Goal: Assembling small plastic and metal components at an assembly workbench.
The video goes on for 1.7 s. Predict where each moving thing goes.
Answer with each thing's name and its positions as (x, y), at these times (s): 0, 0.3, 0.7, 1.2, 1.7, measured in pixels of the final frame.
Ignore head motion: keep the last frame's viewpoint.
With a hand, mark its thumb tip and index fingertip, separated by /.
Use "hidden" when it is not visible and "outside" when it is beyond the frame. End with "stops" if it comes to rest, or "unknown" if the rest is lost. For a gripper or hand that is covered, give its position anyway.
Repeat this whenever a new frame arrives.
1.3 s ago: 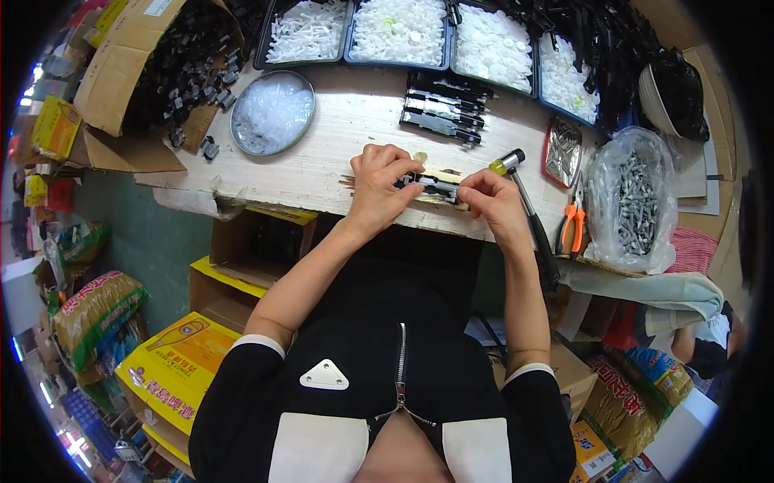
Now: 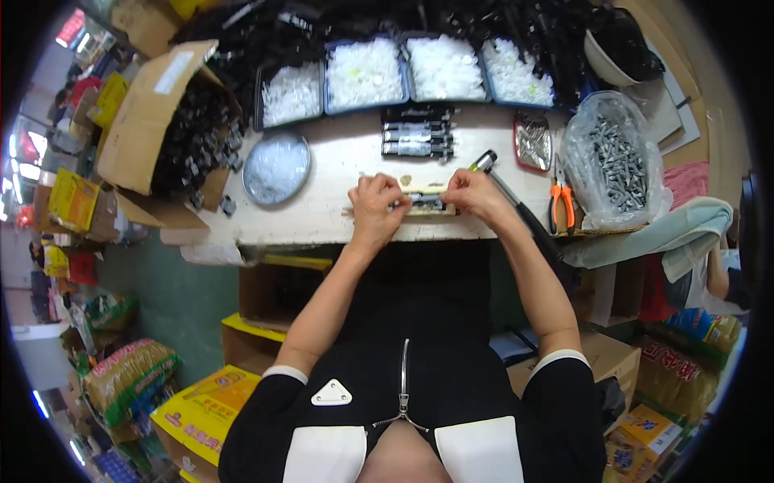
right hand: (443, 198)/(452, 196) (438, 206)/(449, 202) (438, 204)/(452, 202) (440, 207)/(453, 205) (471, 149)/(478, 154)

